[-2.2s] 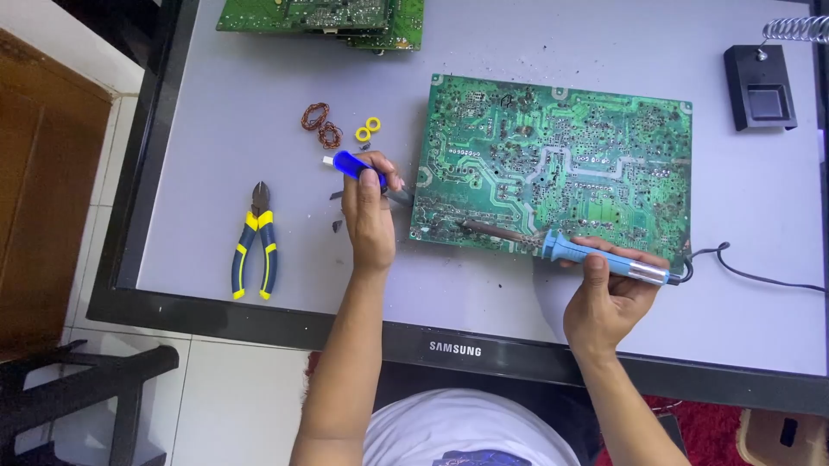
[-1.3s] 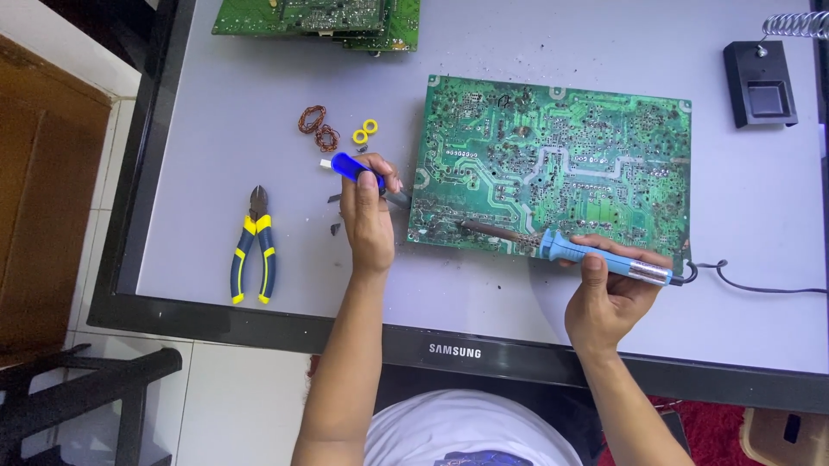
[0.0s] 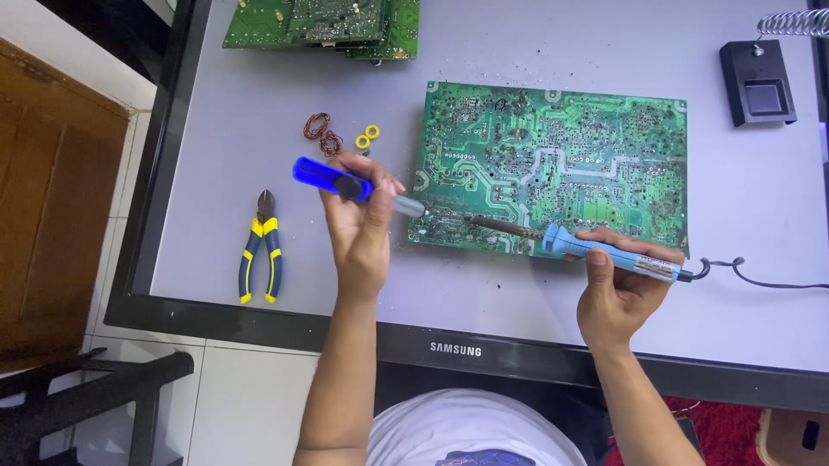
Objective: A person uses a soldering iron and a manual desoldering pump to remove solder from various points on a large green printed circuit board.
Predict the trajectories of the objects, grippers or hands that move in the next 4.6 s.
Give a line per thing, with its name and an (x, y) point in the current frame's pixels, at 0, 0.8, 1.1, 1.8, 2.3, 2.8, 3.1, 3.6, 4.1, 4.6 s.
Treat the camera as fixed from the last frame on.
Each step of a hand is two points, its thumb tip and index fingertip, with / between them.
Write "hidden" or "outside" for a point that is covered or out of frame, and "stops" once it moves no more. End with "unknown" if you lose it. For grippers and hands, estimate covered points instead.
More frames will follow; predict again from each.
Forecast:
light blue soldering iron: (578, 245) (590, 242) (598, 228) (613, 196) (579, 186) (577, 186) stops
blue and grey desoldering pump: (359, 189) (437, 191) (378, 186) (356, 166) (371, 167) stops
left hand: (384, 189)/(367, 167) (456, 197)/(459, 186) (400, 180)/(386, 170) (373, 154)/(358, 145) (390, 161)/(382, 151) (389, 161)/(381, 150) (390, 159)/(384, 149) (385, 159)/(380, 151) stops
right hand: (597, 247)/(631, 249) (618, 245)/(647, 243) (632, 227)/(659, 227) (649, 183)/(663, 185) (609, 164)/(623, 161) (610, 165)/(623, 165) (598, 167)/(613, 166) stops

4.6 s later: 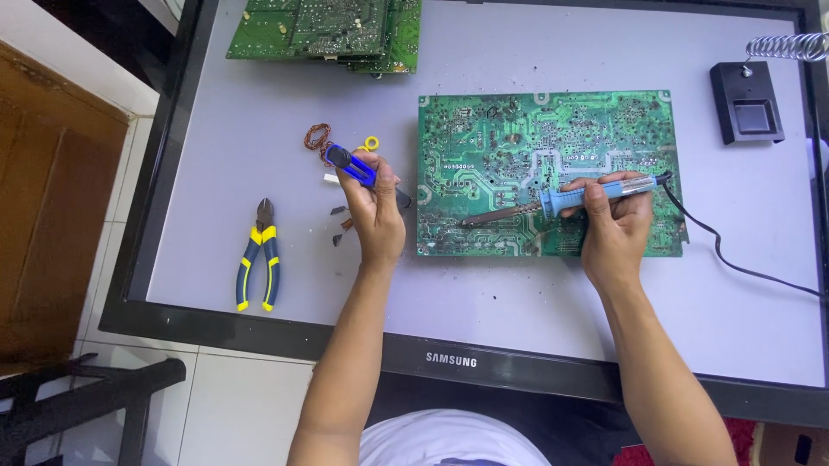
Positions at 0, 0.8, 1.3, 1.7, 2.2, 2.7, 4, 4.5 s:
light blue soldering iron: (566, 199) (566, 198) (561, 183) (562, 190) stops
blue and grey desoldering pump: (367, 176) (368, 178) (369, 175) (363, 182) (369, 197) (388, 172) (372, 166) (365, 171)
left hand: (383, 169)/(376, 159) (382, 171)/(379, 161) (386, 170)/(376, 160) (377, 175)/(372, 166) (330, 190)/(382, 211) (385, 172)/(414, 160) (388, 165)/(385, 148) (377, 169)/(371, 150)
right hand: (593, 180)/(606, 179) (593, 177)/(608, 175) (588, 157)/(602, 155) (583, 170)/(605, 163) (586, 168)/(608, 163) (585, 164)/(605, 158) (578, 186)/(603, 161) (575, 181)/(601, 166)

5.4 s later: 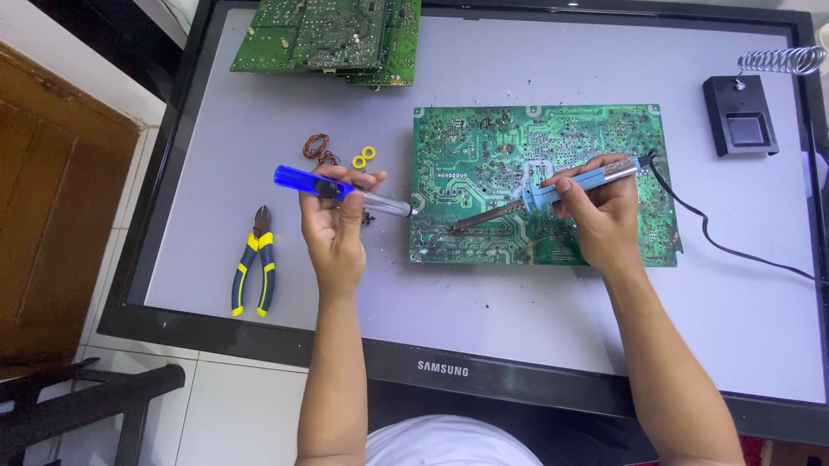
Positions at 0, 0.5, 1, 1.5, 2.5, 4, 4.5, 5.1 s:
light blue soldering iron: (549, 194) (550, 193) (583, 190) (572, 186) (550, 192) (526, 159) (538, 185) (550, 197)
blue and grey desoldering pump: (345, 193) (380, 201) (402, 201) (332, 181) (383, 169) (347, 186) stops
left hand: (354, 191)/(342, 173) (398, 206)/(390, 186) (421, 206)/(419, 192) (340, 175)/(333, 165) (385, 169)/(407, 174) (348, 177)/(358, 175) stops
right hand: (560, 179)/(586, 169) (563, 176)/(583, 166) (604, 170)/(628, 164) (599, 167)/(613, 163) (572, 176)/(586, 167) (535, 141)/(557, 132) (554, 167)/(570, 159) (566, 181)/(582, 177)

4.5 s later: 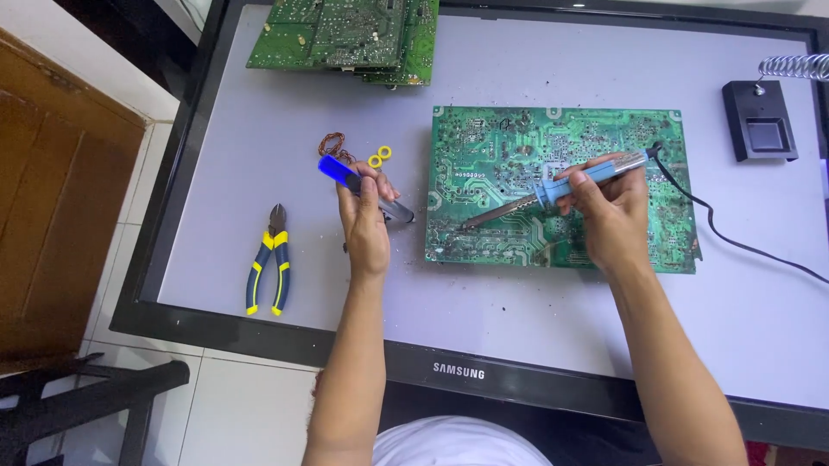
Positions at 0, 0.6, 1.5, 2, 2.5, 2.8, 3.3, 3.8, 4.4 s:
light blue soldering iron: (560, 189) (572, 201) (571, 234) (564, 229) (571, 217) (572, 216) (576, 210) (575, 212) (574, 205)
right hand: (577, 171)/(594, 164) (589, 186)/(604, 182) (569, 220)/(611, 226) (553, 224)/(587, 215) (579, 201)/(606, 202) (586, 202)/(610, 203) (594, 195)/(609, 194) (586, 201)/(603, 194) (588, 197)/(602, 191)

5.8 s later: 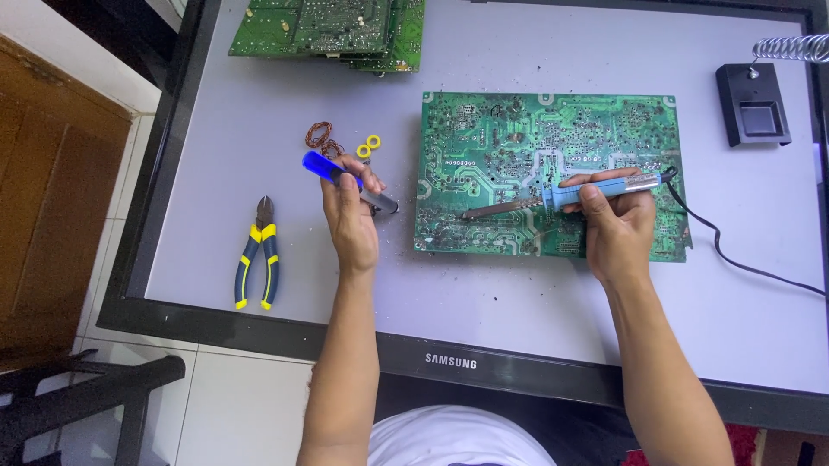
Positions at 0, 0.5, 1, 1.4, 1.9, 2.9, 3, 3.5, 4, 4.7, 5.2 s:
light blue soldering iron: (567, 195) (564, 198) (559, 201) (560, 200) (560, 203) (550, 214) (549, 215) (576, 197) (567, 212) (563, 219) (556, 227)
left hand: (340, 175)/(359, 169) (349, 174)/(361, 168) (368, 175)/(368, 163) stops
right hand: (585, 182)/(596, 177) (582, 183)/(592, 179) (576, 186)/(586, 180) (576, 185)/(587, 180) (573, 189)/(593, 183) (545, 214)/(571, 199) (545, 216)/(571, 199) (591, 190)/(615, 185) (579, 200)/(602, 196) (564, 209)/(594, 203) (550, 227)/(586, 215)

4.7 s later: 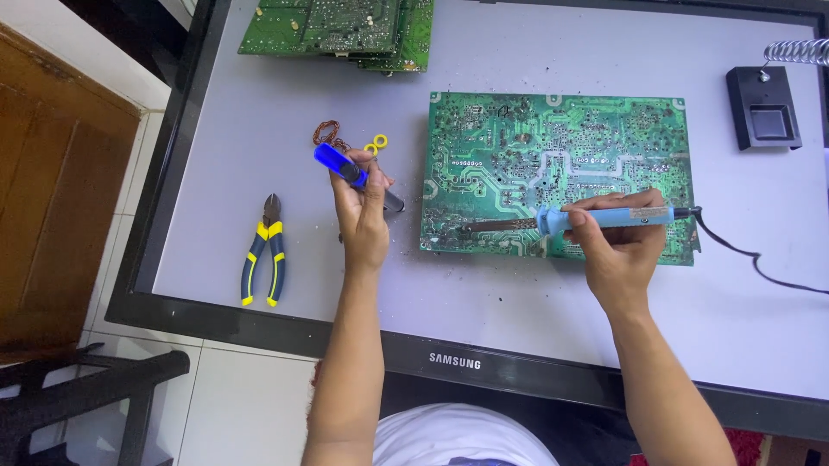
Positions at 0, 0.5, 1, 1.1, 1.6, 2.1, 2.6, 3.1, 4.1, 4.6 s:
light blue soldering iron: (570, 220) (563, 228) (564, 224) (565, 218) (577, 211) (588, 209) (581, 202) (569, 209) stops
blue and grey desoldering pump: (359, 177) (360, 178) (356, 179) (348, 179) (394, 200) (421, 199) (358, 180) (379, 186) (392, 187) (389, 175)
left hand: (373, 173)/(369, 159) (374, 172)/(370, 158) (371, 171)/(365, 157) (362, 173)/(356, 156) (418, 202)/(415, 179) (446, 204)/(444, 186) (379, 175)/(371, 163) (362, 192)/(403, 192) (384, 179)/(420, 197) (393, 178)/(418, 178)
right hand: (571, 210)/(602, 205) (557, 227)/(594, 216) (562, 213)/(597, 213) (562, 207)/(595, 204) (589, 195)/(605, 200) (600, 193)/(618, 196) (597, 182)/(605, 185) (584, 191)/(595, 189) stops

